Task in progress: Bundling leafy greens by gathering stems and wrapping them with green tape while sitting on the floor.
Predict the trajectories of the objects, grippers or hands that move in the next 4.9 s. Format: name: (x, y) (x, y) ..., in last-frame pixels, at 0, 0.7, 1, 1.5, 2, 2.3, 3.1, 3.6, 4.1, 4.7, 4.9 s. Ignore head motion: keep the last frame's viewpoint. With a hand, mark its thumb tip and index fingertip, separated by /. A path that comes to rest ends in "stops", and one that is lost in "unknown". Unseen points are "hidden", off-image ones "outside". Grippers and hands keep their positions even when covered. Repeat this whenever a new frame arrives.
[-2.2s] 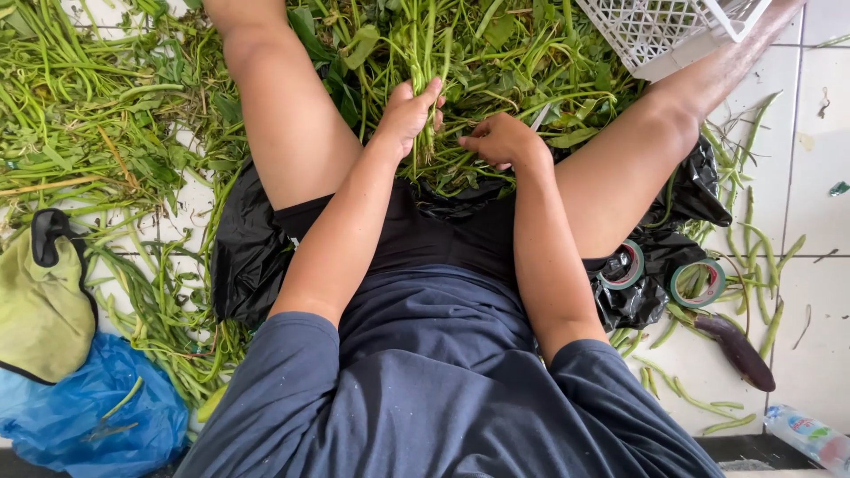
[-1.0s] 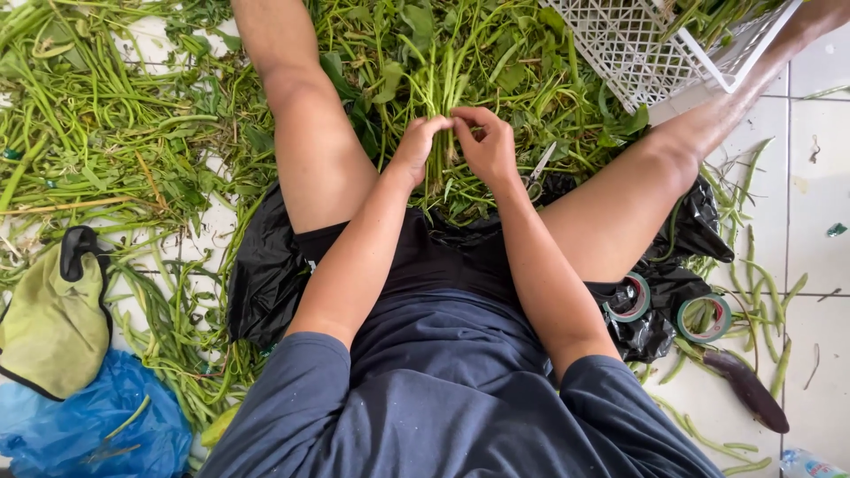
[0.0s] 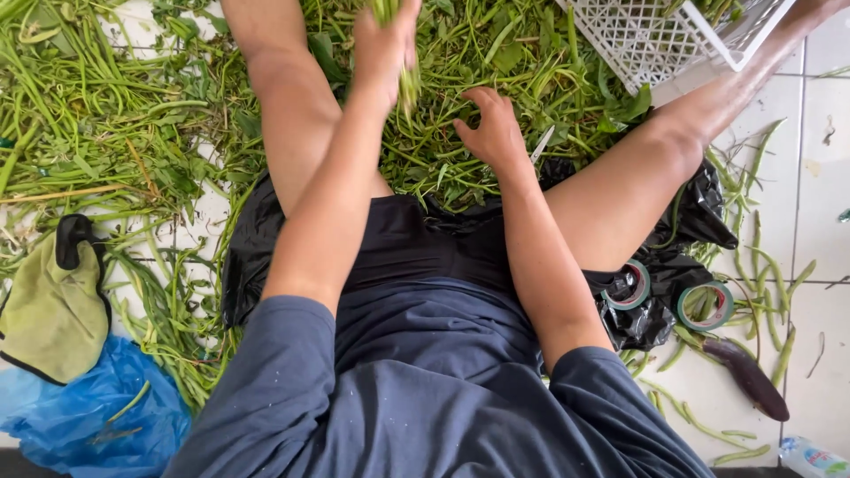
bunch of leafy green stems: (389, 16) (394, 61) (391, 59) (398, 54) (401, 51) (397, 54) (396, 51) (415, 19) (435, 31) (440, 51) (442, 54)
green stem with a red leaf stalk: hidden hidden (456, 94) (471, 75) (496, 57) (481, 85) (483, 35) (474, 109) (468, 121) (483, 118) (487, 113)
left hand: outside/(409, 27) (415, 63)/(413, 79) (413, 63)/(415, 80) (422, 68)/(424, 82) (421, 68)/(421, 82) (418, 70)/(419, 84) (413, 65)/(422, 71) (456, 33)/(446, 30) (470, 57)/(464, 55) (476, 87)/(464, 84) (470, 97)/(465, 84)
right hand: (460, 126)/(465, 96) (467, 132)/(464, 91) (469, 110)/(466, 100) (498, 89)/(505, 70) (544, 54)/(549, 59) (528, 72)/(529, 86) (540, 48)/(544, 42) (526, 146)/(507, 109) (496, 123)/(485, 101) (492, 129)/(483, 115) (483, 127)/(480, 114)

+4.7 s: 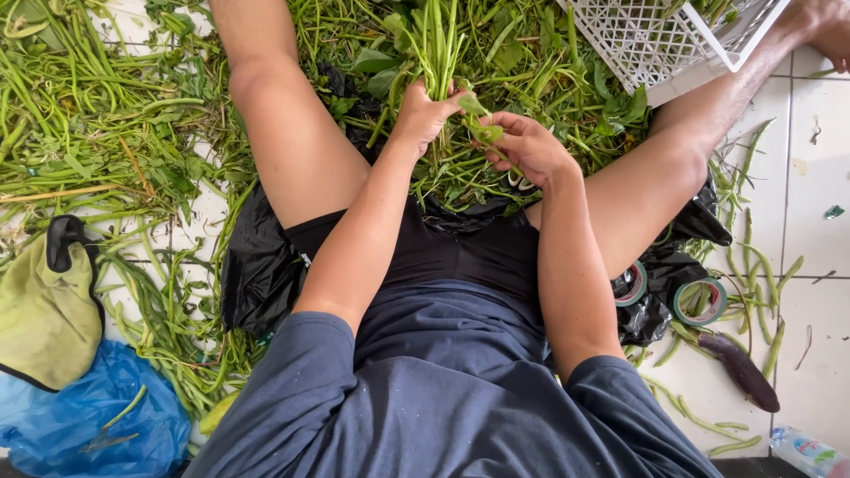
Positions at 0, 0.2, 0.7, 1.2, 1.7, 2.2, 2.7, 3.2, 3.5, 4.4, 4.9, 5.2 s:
bunch of leafy green stems: (438, 64) (440, 67) (423, 62) (405, 48) (425, 57) (436, 59) (452, 70) (449, 66) (450, 64) (456, 90) (453, 73) (446, 72)
green stem with a red leaf stalk: (481, 127) (485, 122) (513, 110) (573, 12) (464, 57) (473, 57) (481, 68) hidden hidden hidden hidden hidden
roll of green tape: (628, 283) (628, 283) (628, 283) (628, 283) (628, 283) (628, 283) (628, 283) (628, 283) (625, 265) (630, 282) (683, 210) (502, 107)
left hand: (473, 98)/(462, 95) (468, 108)/(463, 95) (447, 93)/(444, 93) (436, 76)/(422, 83) (468, 56)/(442, 79) (451, 85)/(447, 100) (470, 107)/(461, 111) (471, 105)/(462, 104) (471, 96)/(455, 104) (483, 115)/(470, 115) (477, 101)/(472, 104) (478, 106)/(477, 97)
right hand: (490, 138)/(481, 124) (481, 135)/(477, 124) (513, 132)/(503, 103) outside (455, 93)/(468, 70) (466, 101)/(469, 92) (481, 114)/(488, 86) (668, 243)/(680, 247) (623, 239)/(644, 243) (640, 279)/(648, 264) (705, 214)/(723, 195) (530, 107)/(545, 95)

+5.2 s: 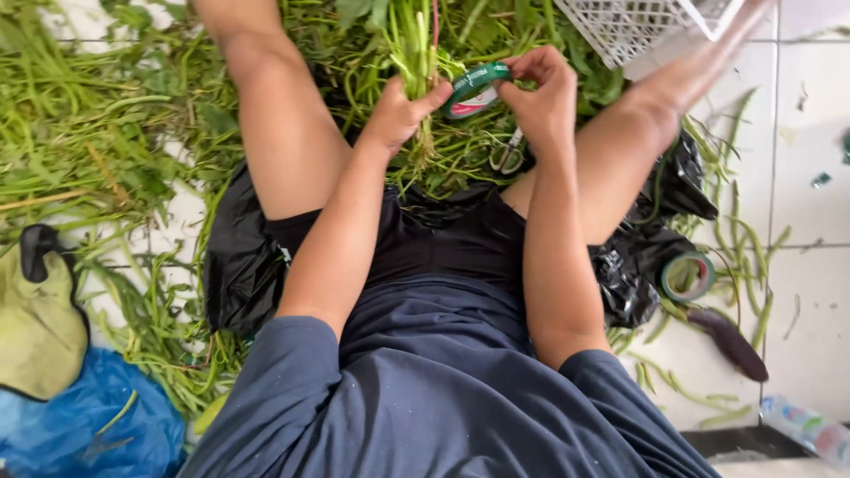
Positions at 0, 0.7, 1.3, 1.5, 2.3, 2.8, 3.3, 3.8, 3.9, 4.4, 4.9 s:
bunch of leafy green stems: (416, 56) (432, 60) (427, 60) (418, 54) (448, 62) (447, 64) (449, 61) (447, 60) (449, 61) stops
roll of green tape: (475, 90) (464, 105) (450, 116) (450, 116) (462, 122) (457, 121) (461, 122) (461, 135) (462, 136) (461, 147) (467, 151)
left hand: (451, 91)/(451, 81) (453, 114)/(446, 97) (444, 106)/(441, 97) (437, 98)/(437, 91) (470, 99)/(473, 106) (466, 103)/(462, 106) (458, 104)/(461, 109) (493, 97)/(460, 98) (468, 100)/(466, 99) (433, 81)/(465, 102) (473, 99)/(480, 113)
right hand: (506, 87)/(520, 74) (485, 88)/(487, 112) (478, 107)/(480, 120) (487, 101)/(487, 120) (469, 115)/(473, 125) (469, 114)/(470, 125) (474, 108)/(470, 121) (467, 109)/(461, 127) (465, 109)/(460, 126) (462, 111)/(456, 130) (461, 108)/(458, 140)

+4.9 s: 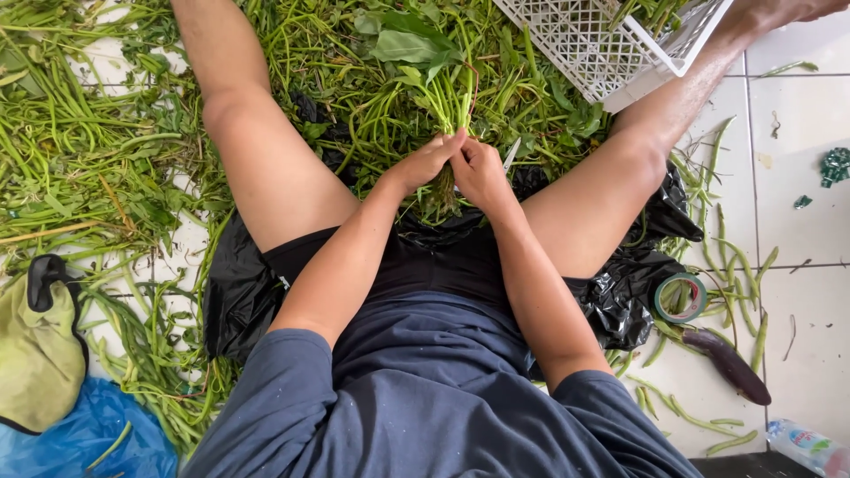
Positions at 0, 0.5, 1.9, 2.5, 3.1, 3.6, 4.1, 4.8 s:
roll of green tape: (458, 179) (459, 161) (441, 166) (434, 169) (438, 161) (438, 156) (440, 151) (444, 152)
left hand: (463, 132)/(470, 145) (457, 130)/(458, 157) (471, 153)/(460, 139) (466, 152)/(444, 174) (467, 152)/(440, 174) (467, 153)/(442, 164) (470, 150)/(448, 163) (467, 144)/(434, 171)
right hand: (452, 140)/(450, 169) (438, 169)/(457, 155) (444, 168)/(461, 161) (453, 163)/(450, 164) (452, 164)/(459, 157) (446, 164)/(457, 175) (457, 167)/(473, 174) (461, 165)/(469, 174)

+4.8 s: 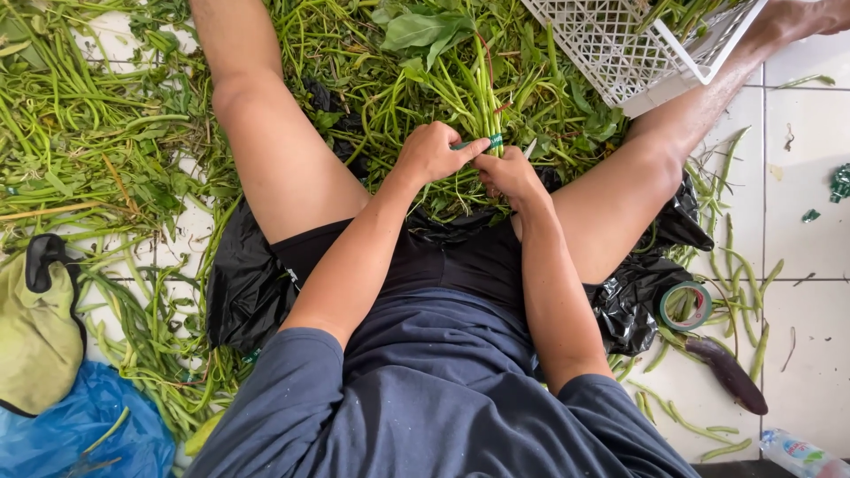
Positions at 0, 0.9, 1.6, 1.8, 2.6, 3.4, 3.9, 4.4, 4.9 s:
bunch of leafy green stems: (479, 98) (460, 98) (464, 94) (449, 96) (464, 99) (461, 104) (465, 96) stops
left hand: (483, 139)/(449, 165) (486, 146)/(470, 141) (485, 141)/(448, 161) (480, 135)/(441, 169) (485, 141)/(451, 159) (484, 145)/(444, 170) (484, 130)/(459, 155) (482, 147)/(452, 166) (482, 138)/(442, 157)
right hand: (476, 161)/(484, 170) (464, 158)/(465, 163) (477, 145)/(482, 163) (465, 152)/(472, 171) (463, 160)/(475, 175) (465, 167)/(480, 182) (473, 149)/(482, 166) (464, 166)/(464, 173) (462, 159)/(483, 177)

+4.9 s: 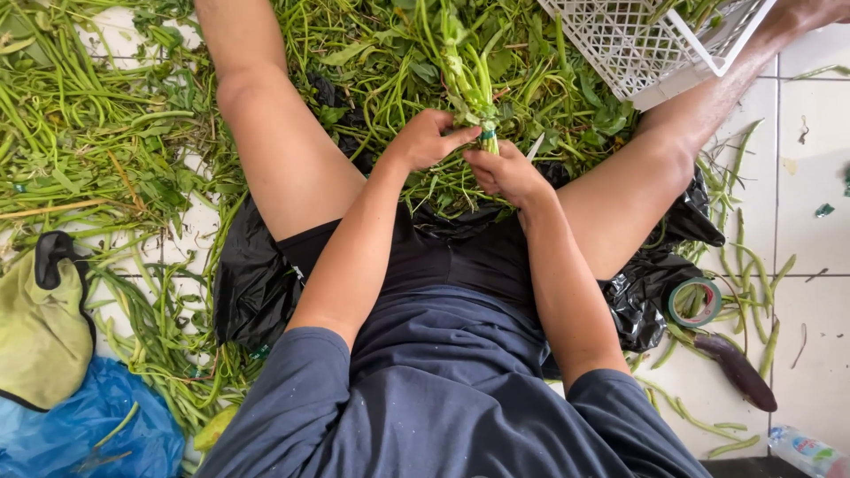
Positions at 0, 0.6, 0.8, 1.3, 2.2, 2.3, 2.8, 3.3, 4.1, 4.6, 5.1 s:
bunch of leafy green stems: (473, 88) (471, 83) (459, 95) (479, 95) (462, 89) (464, 87) (471, 81) (461, 77) (442, 70) (459, 79) (463, 76)
left hand: (487, 131)/(447, 150) (477, 128)/(457, 162) (483, 129)/(440, 160) (481, 131)/(449, 158) (494, 145)/(440, 158) (491, 135)/(447, 156) (477, 114)/(450, 143) (474, 115)/(460, 147) (469, 103)/(454, 141) (486, 124)/(459, 151) (485, 123)/(444, 146)
right hand: (467, 152)/(488, 171) (475, 141)/(486, 159) (453, 171)/(463, 181) (475, 155)/(488, 172) (466, 164)/(472, 177) (467, 158)/(481, 170) (473, 143)/(480, 153) (480, 132)/(473, 142) (472, 133)/(484, 115) (469, 148)/(477, 158) (479, 140)/(490, 143)

